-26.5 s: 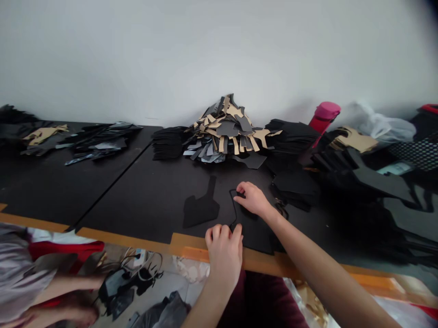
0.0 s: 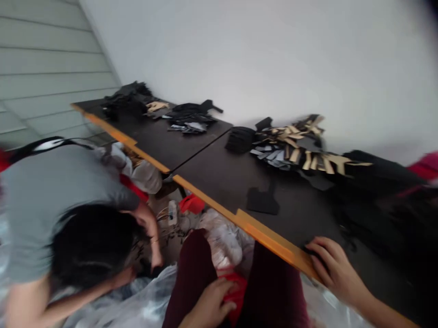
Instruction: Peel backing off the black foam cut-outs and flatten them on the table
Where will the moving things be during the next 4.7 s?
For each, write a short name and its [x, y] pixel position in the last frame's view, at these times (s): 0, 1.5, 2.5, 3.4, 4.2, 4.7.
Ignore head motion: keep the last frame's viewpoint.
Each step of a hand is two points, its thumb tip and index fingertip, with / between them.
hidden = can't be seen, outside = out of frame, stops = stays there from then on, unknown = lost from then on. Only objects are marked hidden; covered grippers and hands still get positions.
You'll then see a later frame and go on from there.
thin grey adhesive-backed cut-out: [319, 181] [324, 177] [310, 190] [304, 189] [280, 192] [283, 194]
black foam cut-out: hidden hidden [374, 220] [290, 218] stops
left hand: [236, 309]/[242, 292] [269, 210]/[270, 209] [258, 196]/[259, 197] [242, 184]/[243, 184] [281, 207]/[282, 205] [281, 206]/[281, 212]
right hand: [316, 262]/[310, 251] [328, 188]/[320, 184] [364, 209]/[358, 200] [307, 196]/[306, 197] [289, 204]/[283, 201] [289, 213]/[284, 206]

